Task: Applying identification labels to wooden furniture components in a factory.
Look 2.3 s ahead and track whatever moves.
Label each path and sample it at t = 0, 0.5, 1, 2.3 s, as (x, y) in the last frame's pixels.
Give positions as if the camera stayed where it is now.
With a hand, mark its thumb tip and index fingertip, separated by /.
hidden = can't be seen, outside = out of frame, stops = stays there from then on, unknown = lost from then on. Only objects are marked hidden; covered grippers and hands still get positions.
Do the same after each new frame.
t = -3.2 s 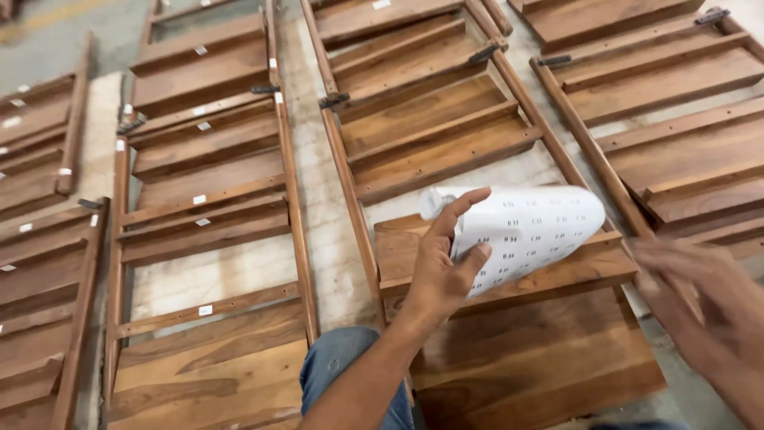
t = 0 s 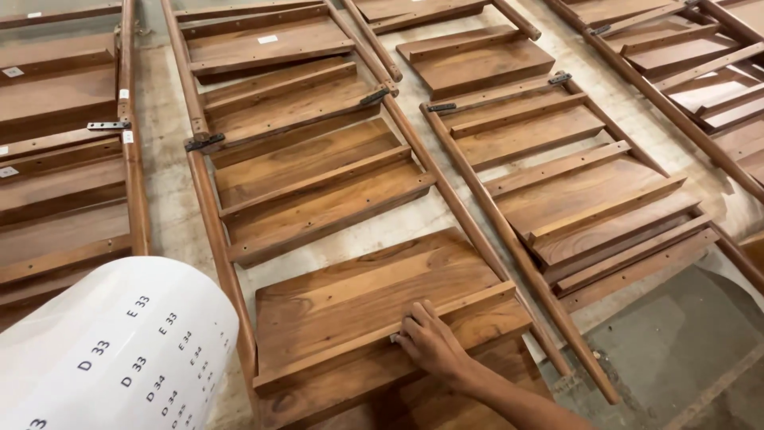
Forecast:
right hand: (396, 340)/(407, 336) (387, 351)/(398, 328) (394, 338)/(400, 318) (396, 336)/(409, 315)

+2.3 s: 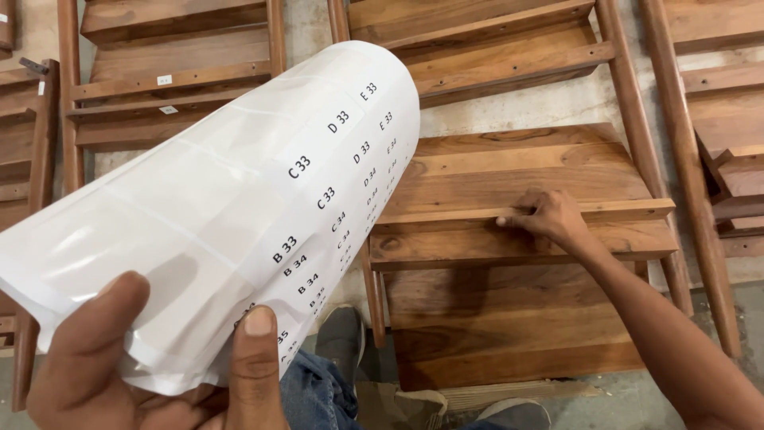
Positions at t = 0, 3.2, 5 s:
rolled white label sheets: (239, 227) (117, 112) hidden
small white label sticker: (503, 221) (518, 223) hidden
left hand: (255, 315)/(164, 266) (44, 173)/(44, 151) unknown
right hand: (504, 222)/(522, 206) (529, 230)/(526, 207) (432, 118)/(452, 72)

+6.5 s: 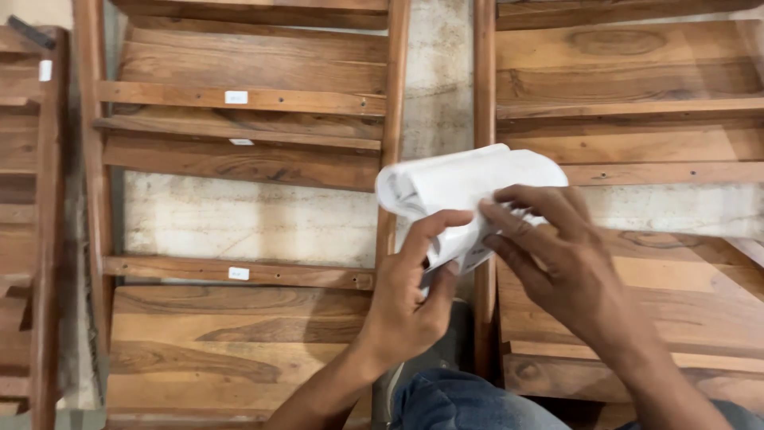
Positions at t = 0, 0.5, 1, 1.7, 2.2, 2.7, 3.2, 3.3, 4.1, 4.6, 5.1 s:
rolled white label sheets: (466, 197) (470, 215) (468, 225) (463, 221) (439, 227) (436, 224) (437, 218) (435, 219) (427, 218) (421, 219) (432, 206)
small white label sticker: hidden hidden hidden (497, 262) (655, 182) (631, 174) (631, 175) (637, 172) stops
left hand: (454, 267)/(464, 224) (454, 276)/(458, 240) (484, 280)/(488, 239) (471, 266)/(468, 220) (447, 273)/(437, 235) (443, 272)/(433, 235) (442, 267)/(431, 233) (436, 270)/(421, 237) (422, 268)/(404, 232) (414, 266)/(395, 230) (424, 256)/(405, 224)
right hand: (490, 247)/(481, 213) (493, 257)/(498, 238) (496, 263)/(495, 244) (505, 269)/(510, 261) (664, 190)/(662, 173) (647, 173)/(647, 139) (647, 177)/(682, 123) (684, 176)/(688, 130) (632, 217)/(635, 172) (636, 211)/(639, 174) (634, 204)/(635, 179)

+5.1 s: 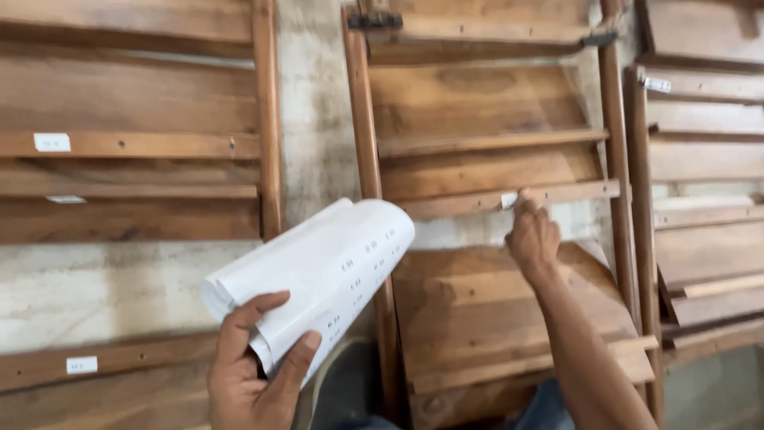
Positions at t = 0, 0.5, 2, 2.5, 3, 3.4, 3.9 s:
rolled white label sheets: (316, 275) (331, 267) (348, 285) (342, 284) (355, 275) (338, 285) (329, 281)
small white label sticker: hidden hidden hidden hidden (409, 282) (416, 289) (479, 223)
left hand: (310, 334)/(287, 298) (324, 343)/(301, 304) (338, 352)/(328, 299) (339, 353)/(334, 309) (350, 357)/(352, 311) (361, 351)/(359, 312) (336, 350)/(335, 312)
right hand: (513, 230)/(511, 208) (515, 235)/(513, 206) (406, 303)/(391, 274) (409, 300)/(405, 283) (419, 294)/(417, 282) (431, 287)/(428, 266) (491, 230)/(501, 193)

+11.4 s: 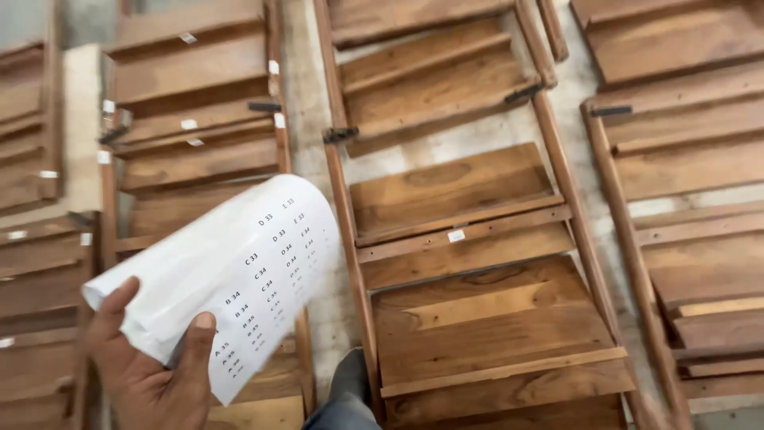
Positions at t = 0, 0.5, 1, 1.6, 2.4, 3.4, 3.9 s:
rolled white label sheets: (227, 275) outside outside outside outside hidden outside
left hand: (203, 319)/(131, 283) outside outside outside outside unknown

